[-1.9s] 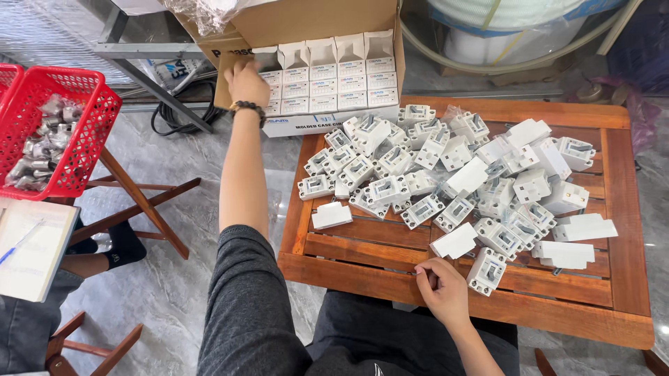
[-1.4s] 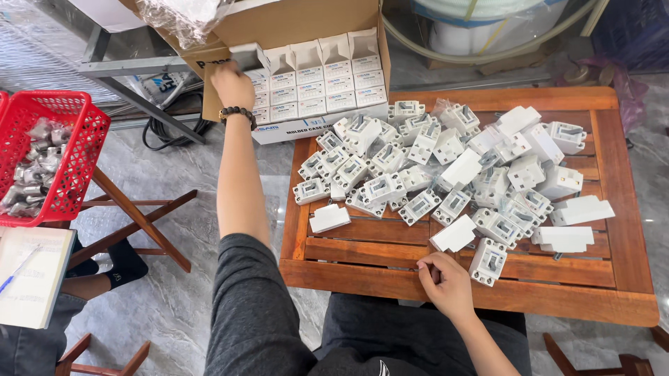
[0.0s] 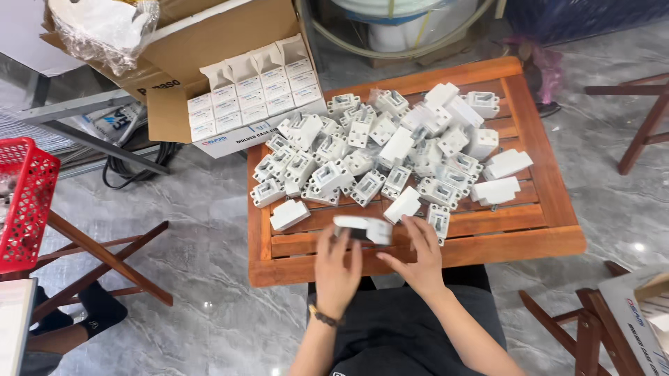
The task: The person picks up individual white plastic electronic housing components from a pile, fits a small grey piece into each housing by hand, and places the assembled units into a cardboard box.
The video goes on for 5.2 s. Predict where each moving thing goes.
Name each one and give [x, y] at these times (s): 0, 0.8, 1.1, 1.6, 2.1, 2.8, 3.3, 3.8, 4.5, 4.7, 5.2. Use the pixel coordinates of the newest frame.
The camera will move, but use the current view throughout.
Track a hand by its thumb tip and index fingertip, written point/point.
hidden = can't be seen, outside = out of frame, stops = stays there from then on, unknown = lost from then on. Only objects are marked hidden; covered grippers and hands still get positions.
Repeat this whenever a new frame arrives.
small white cardboard box: [363, 230] [480, 205] [476, 200] stops
white circuit breaker: [330, 175] [330, 175] [330, 175] [331, 181] [371, 222] [373, 221] [367, 224] [369, 225] [371, 225] [369, 224] [376, 222]
left hand: [356, 244]/[349, 229] [361, 280]/[360, 258] [342, 261]/[338, 242] [333, 192]/[315, 177] [378, 242]/[360, 209] [350, 233]/[363, 212] [362, 230]/[356, 221] [361, 228]/[358, 219] [367, 229]/[360, 221] [367, 238]/[353, 217] [379, 237]/[361, 209]
right hand: [381, 254]/[403, 218] [483, 220]/[500, 201] [476, 219]/[504, 196] [410, 256]/[420, 240] [391, 219]/[378, 210] [390, 219]/[383, 206] [382, 222]/[377, 208] [385, 223]/[379, 209] [389, 221]/[384, 208] [391, 220]/[385, 208] [405, 220]/[396, 204]

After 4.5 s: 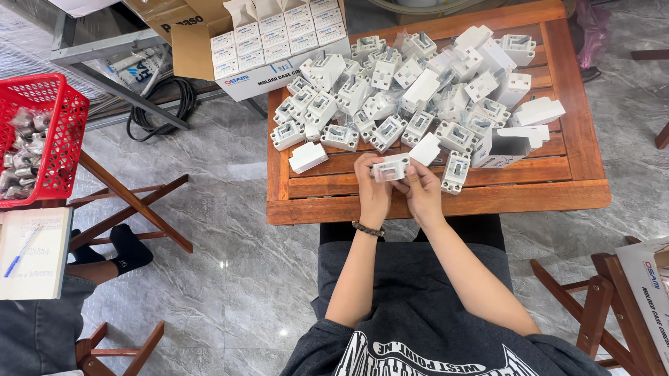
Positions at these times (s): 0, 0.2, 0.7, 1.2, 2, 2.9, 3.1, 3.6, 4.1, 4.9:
white circuit breaker: [391, 169] [389, 167] [397, 166] [392, 167] [424, 189] [421, 187] [431, 194] [425, 193] stops
left hand: [388, 168]/[381, 161] [388, 176]/[375, 158] [399, 178]/[382, 151] [399, 178]/[381, 154] [432, 207]/[402, 170] [409, 205]/[395, 174] [409, 205]/[398, 175] [427, 212]/[383, 171] [435, 213]/[409, 176] [431, 209]/[400, 172]
right hand: [410, 165]/[405, 154] [412, 164]/[406, 154] [426, 164]/[418, 150] [415, 169]/[404, 160] [440, 189]/[450, 163] [438, 199]/[428, 182] [455, 205]/[457, 180] [458, 196]/[454, 182] [453, 193]/[441, 193] [467, 196]/[458, 183]

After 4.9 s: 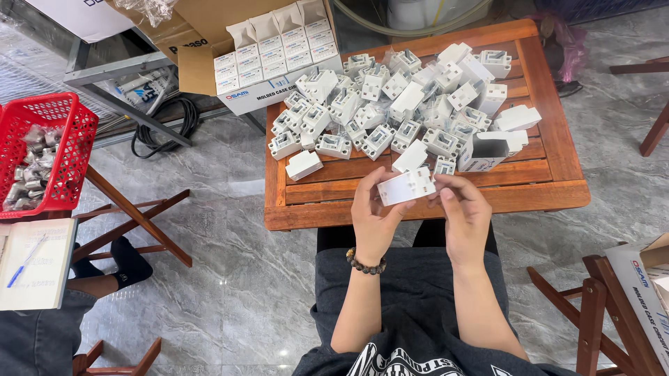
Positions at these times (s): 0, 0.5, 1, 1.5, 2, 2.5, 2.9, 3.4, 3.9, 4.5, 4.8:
small white cardboard box: [485, 153] [485, 153] [485, 153] [485, 153] [485, 153] [485, 153] [485, 153] [492, 153] [391, 173] [385, 189] [385, 186]
white circuit breaker: [407, 187] [408, 190] [413, 182] [413, 190] [416, 192] [421, 193] [417, 187] [408, 184] [389, 193] [369, 168] [366, 174]
left hand: [412, 201]/[383, 168] [414, 203]/[387, 173] [400, 200]/[378, 169] [395, 194]/[386, 172] [388, 192]/[384, 176] [407, 207]/[395, 176] [410, 202]/[395, 178] [401, 199]/[386, 179] [370, 204]/[365, 177] [356, 177]/[348, 162] [354, 181]/[348, 165]
right hand: [445, 188]/[437, 177] [430, 195]/[439, 169] [441, 193]/[437, 164] [444, 190]/[438, 172] [448, 185]/[440, 177] [456, 177]/[445, 192] [491, 167]/[492, 162] [504, 165]/[520, 148] [398, 186]/[417, 166] [382, 186]/[395, 175] [383, 187]/[386, 165]

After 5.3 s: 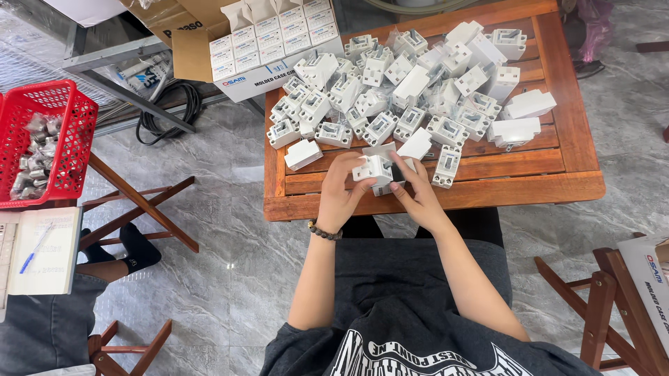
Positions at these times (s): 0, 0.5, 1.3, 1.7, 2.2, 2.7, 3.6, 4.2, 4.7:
small white cardboard box: [388, 174] [387, 169] [378, 173] [378, 175] [377, 184] stops
small clear bag of screws: hidden hidden hidden hidden [445, 104] [417, 153] [388, 190] [390, 190] [403, 192]
left hand: [374, 178]/[363, 159] [380, 182]/[384, 169] [376, 188]/[360, 161] [361, 187]/[349, 163] [360, 188]/[352, 165] [340, 184]/[338, 165] [376, 184]/[385, 184] [383, 189]/[378, 188] [397, 211]/[393, 191]
right hand: [391, 184]/[392, 153] [399, 177]/[390, 154] [403, 179]/[418, 159] [468, 124]/[469, 120] [433, 101]/[438, 97] [429, 135]/[431, 132] [399, 195]/[399, 205] [399, 202]/[399, 202] [408, 206]/[414, 196]

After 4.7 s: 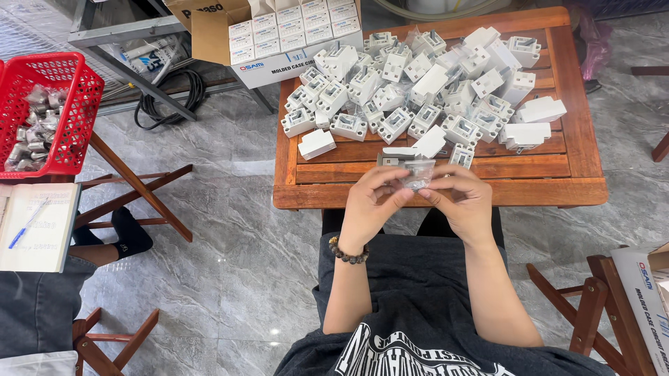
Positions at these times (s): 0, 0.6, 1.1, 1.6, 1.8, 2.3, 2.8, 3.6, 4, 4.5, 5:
small white cardboard box: [396, 159] [396, 159] [396, 159] [396, 159] [396, 159] [411, 155] [412, 152] [398, 163] [398, 164] [396, 161] [393, 158]
small clear bag of screws: [417, 175] [413, 188] [413, 191] [404, 168] [406, 164] hidden hidden hidden hidden hidden hidden
left hand: [412, 192]/[409, 173] [416, 192]/[412, 176] [407, 189]/[417, 182] [396, 169]/[399, 160] [401, 166]/[406, 160] [405, 160]/[409, 156] [401, 163]/[397, 151] [383, 161]/[379, 142] [382, 173]/[397, 161] [386, 173]/[397, 163] [386, 173]/[392, 165]
right hand: [420, 190]/[427, 181] [418, 184]/[424, 179] [422, 183]/[429, 184] [426, 172]/[438, 162] [429, 172]/[435, 165] [422, 174]/[426, 163] [412, 170]/[419, 165] [411, 162]/[413, 153] [411, 161]/[406, 157] [404, 171]/[402, 162] [402, 172]/[401, 167]

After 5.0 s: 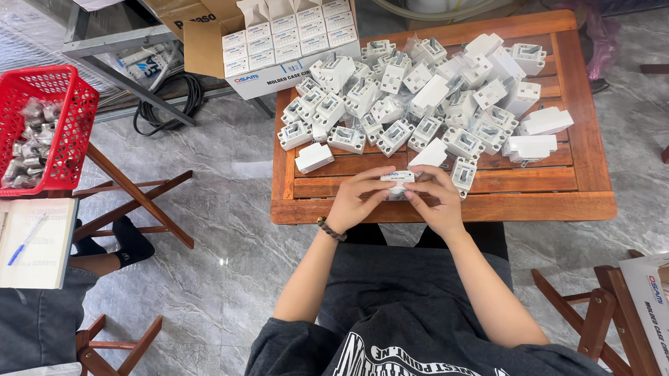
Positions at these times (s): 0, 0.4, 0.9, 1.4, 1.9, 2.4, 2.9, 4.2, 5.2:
small white cardboard box: [397, 184] [397, 183] [397, 183] [267, 74] [230, 6] [232, 8] [221, 11] [235, 23] [235, 23]
white circuit breaker: [463, 175] [463, 175] [462, 178] [481, 177] [483, 176] [486, 178] [482, 175] [482, 177] [482, 181]
small white cardboard box: [255, 13] [255, 13] [255, 13] [255, 13] [255, 13] [255, 13] [255, 13] [368, 155] [366, 156]
white circuit breaker: [429, 156] [429, 156] [429, 156] [429, 156] [429, 156] [429, 156] [429, 156] [429, 156] [420, 183]
left hand: [390, 191]/[396, 183] [393, 198]/[399, 188] [389, 200]/[394, 170] [259, 96]/[249, 64] [207, 2]/outside [211, 24]/outside [246, 13]/outside [348, 146]/[357, 141] [406, 181]/[403, 166]
right hand: [406, 190]/[405, 184] [401, 194]/[401, 188] [441, 191]/[445, 176] [513, 177]/[522, 167] [509, 174]/[515, 168] [509, 174]/[516, 171] [506, 174]/[507, 170] [503, 175]/[500, 174] [456, 203]/[471, 188]

